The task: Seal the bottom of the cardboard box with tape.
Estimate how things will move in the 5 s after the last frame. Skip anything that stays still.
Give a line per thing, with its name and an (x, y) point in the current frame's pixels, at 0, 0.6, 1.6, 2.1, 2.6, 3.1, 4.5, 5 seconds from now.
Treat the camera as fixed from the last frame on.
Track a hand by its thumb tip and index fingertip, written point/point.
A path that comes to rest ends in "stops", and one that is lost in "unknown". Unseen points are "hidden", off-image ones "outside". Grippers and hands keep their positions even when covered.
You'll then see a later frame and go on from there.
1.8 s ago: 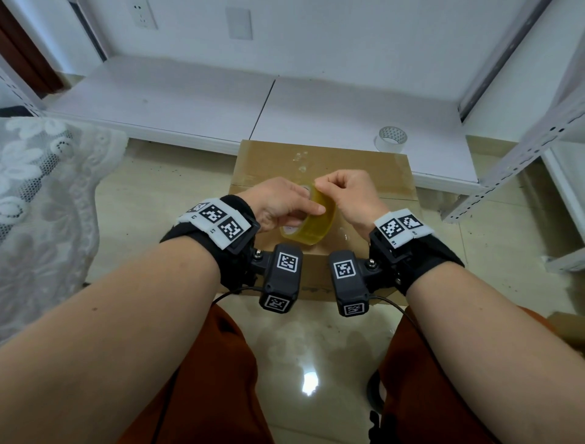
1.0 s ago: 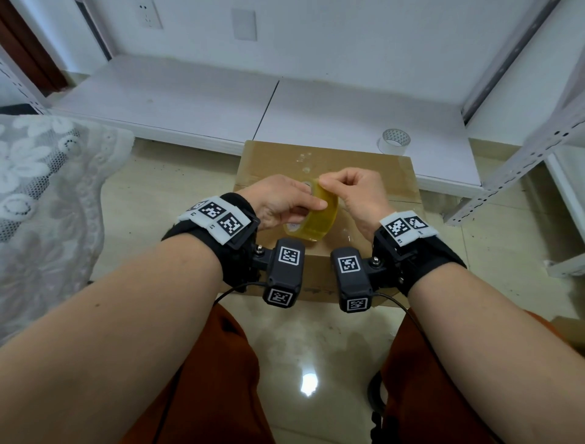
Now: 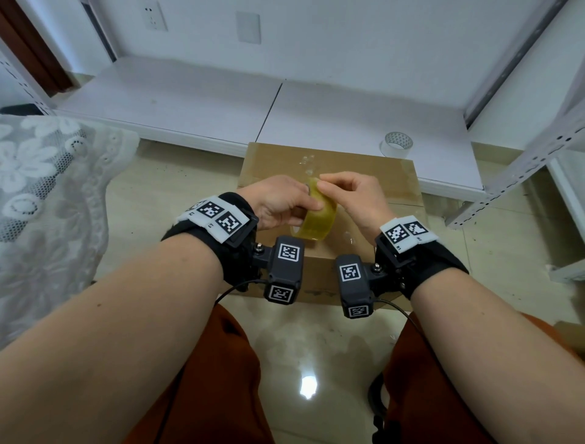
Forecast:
yellowish roll of packing tape: (314, 211) (318, 215) (310, 215) (308, 225) (316, 208) (318, 207) (320, 214) (315, 215)
left hand: (321, 209)/(324, 207) (331, 208)/(330, 208) (324, 201)/(340, 209) (330, 209)/(326, 215) (332, 206)/(327, 184) (332, 193)/(326, 181) (317, 166)/(316, 170) (311, 166)/(312, 169)
right hand: (319, 183)/(319, 179) (326, 176)/(329, 183) (331, 181)/(335, 187) (326, 186)/(328, 191) (335, 186)/(348, 179) (345, 181)/(338, 176) (308, 177)/(304, 174) (301, 181)/(296, 169)

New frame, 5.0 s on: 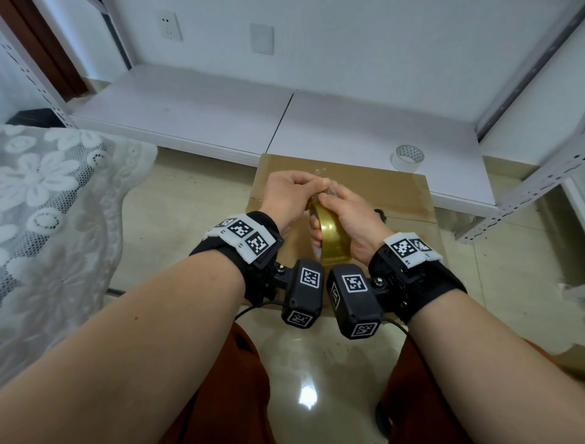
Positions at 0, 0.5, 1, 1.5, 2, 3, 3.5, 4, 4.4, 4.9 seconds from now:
yellowish roll of packing tape: (329, 232) (325, 233) (321, 236) (292, 247) (328, 253) (291, 195) (289, 193) (293, 196) stops
left hand: (327, 182)/(328, 185) (317, 177)/(320, 181) (315, 178)/(318, 183) (276, 195)/(277, 200) (297, 222)/(294, 233) (285, 169)/(283, 171) (282, 163)/(278, 167) (287, 164)/(281, 168) (288, 168)/(283, 171) (289, 171)/(284, 172)
right hand: (317, 197)/(311, 184) (309, 196)/(308, 197) (305, 199)/(305, 202) (276, 218)/(291, 202) (306, 224)/(312, 216) (277, 180)/(276, 196) (273, 171)/(273, 191) (277, 169)/(275, 189) (281, 171)/(281, 190) (280, 167)/(280, 183)

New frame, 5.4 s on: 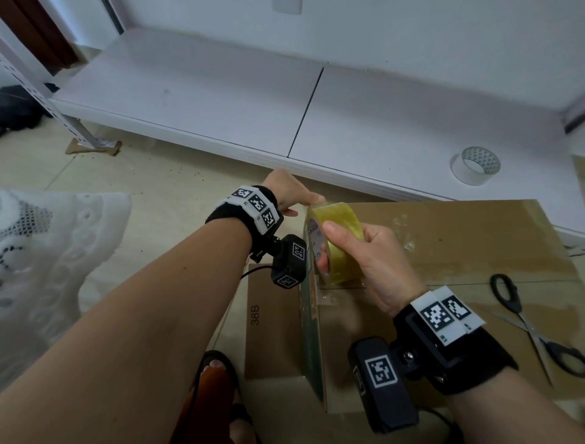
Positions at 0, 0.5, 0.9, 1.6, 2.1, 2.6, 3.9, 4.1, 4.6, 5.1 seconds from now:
yellowish roll of packing tape: (335, 244) (336, 243) (338, 243) (335, 243) (335, 249) (339, 247) (327, 255) (326, 260) (323, 275) (318, 283)
left hand: (324, 198)/(312, 198) (292, 172)/(289, 171) (290, 199)/(319, 193) (311, 216)/(327, 203) (292, 231)/(291, 215) (342, 239)/(341, 243) (332, 242)/(338, 259) (332, 244)/(338, 262) (331, 250)/(331, 266) (330, 255)/(316, 267)
right hand: (324, 228)/(319, 243) (327, 230)/(321, 245) (325, 227)/(319, 244) (326, 224)/(317, 240) (334, 219)/(322, 240) (364, 220)/(346, 206) (347, 239)/(313, 211) stops

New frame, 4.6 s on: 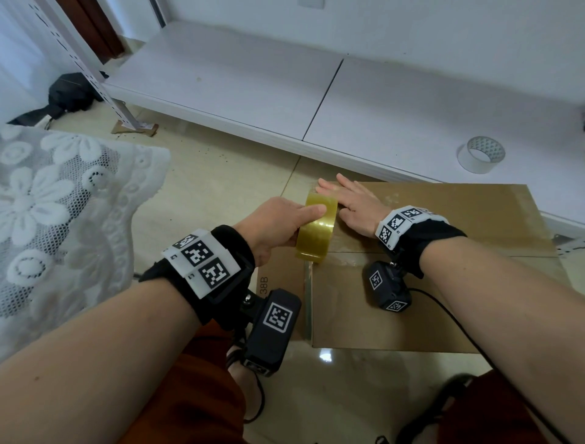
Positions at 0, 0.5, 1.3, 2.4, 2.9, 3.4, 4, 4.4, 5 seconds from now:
yellowish roll of packing tape: (316, 228) (312, 235) (307, 254) (308, 257) (306, 254) (306, 258) (307, 267) (311, 280) (318, 274)
left hand: (324, 206)/(324, 222) (322, 211)/(313, 224) (322, 217)/(317, 234) (332, 237)/(333, 244) (322, 243)/(322, 255) (323, 237)/(321, 250) (324, 245)/(321, 253) (321, 260)/(328, 262) (342, 268)/(323, 281)
right hand: (341, 209)/(317, 184) (341, 210)/(316, 183) (343, 209)/(317, 183) (339, 230)/(313, 200) (340, 238)/(313, 208) (338, 244)/(313, 214) (339, 242)/(313, 213) (341, 251)/(315, 216) (338, 271)/(317, 230)

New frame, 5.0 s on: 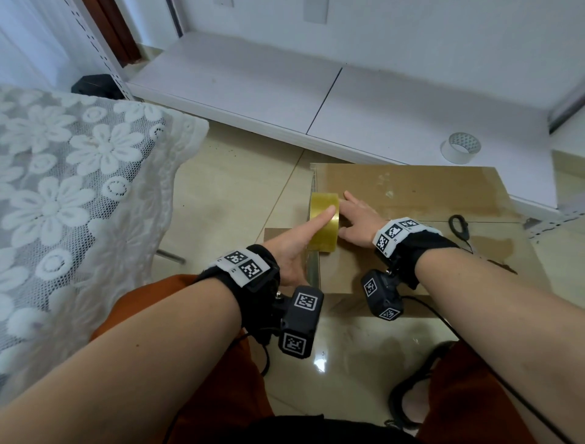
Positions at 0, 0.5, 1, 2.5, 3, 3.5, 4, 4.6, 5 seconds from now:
yellowish roll of packing tape: (324, 222) (327, 197) (318, 187) (312, 205) (307, 213) (305, 213) (305, 219) (302, 231) (299, 238)
left hand: (344, 208)/(327, 236) (348, 178)/(327, 205) (334, 169)/(324, 200) (322, 176)/(297, 203) (319, 181)/(295, 205) (314, 171)/(298, 204) (313, 183)/(300, 207) (311, 194)/(301, 214) (311, 198)/(302, 219)
right hand: (339, 230)/(321, 197) (330, 209)/(326, 183) (337, 200)/(324, 168) (338, 200)/(323, 172) (339, 202)/(323, 173) (334, 219)/(313, 187) stops

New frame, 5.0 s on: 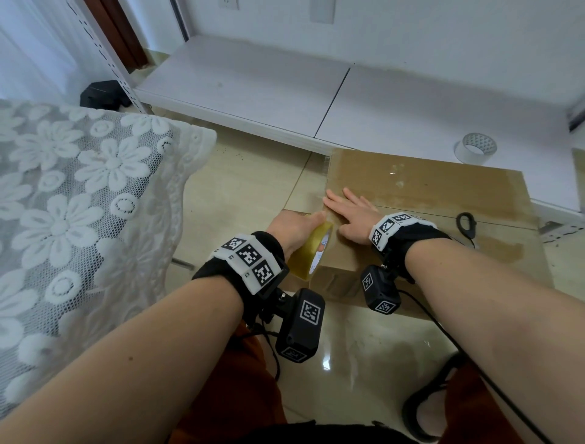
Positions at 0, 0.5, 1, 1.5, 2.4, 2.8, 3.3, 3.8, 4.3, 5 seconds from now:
yellowish roll of packing tape: (310, 249) (308, 247) (310, 247) (309, 251) (306, 257) (295, 262) (295, 268) (295, 272) (295, 276) (294, 280)
left hand: (322, 208)/(313, 229) (320, 202)/(313, 230) (321, 215)/(322, 229) (323, 215)/(320, 235) (321, 218)/(320, 240) (312, 225)/(310, 246) (314, 230)/(306, 250) (313, 238)/(303, 256) (313, 244)/(305, 261) (310, 252)/(303, 263)
right hand: (342, 229)/(323, 197) (341, 240)/(325, 205) (333, 278)/(326, 210) (335, 273)/(328, 207) (334, 267)/(329, 201) (326, 254)/(326, 193) (325, 256)/(321, 197) (322, 255)/(318, 205) (322, 255)/(310, 215) (322, 256)/(309, 219)

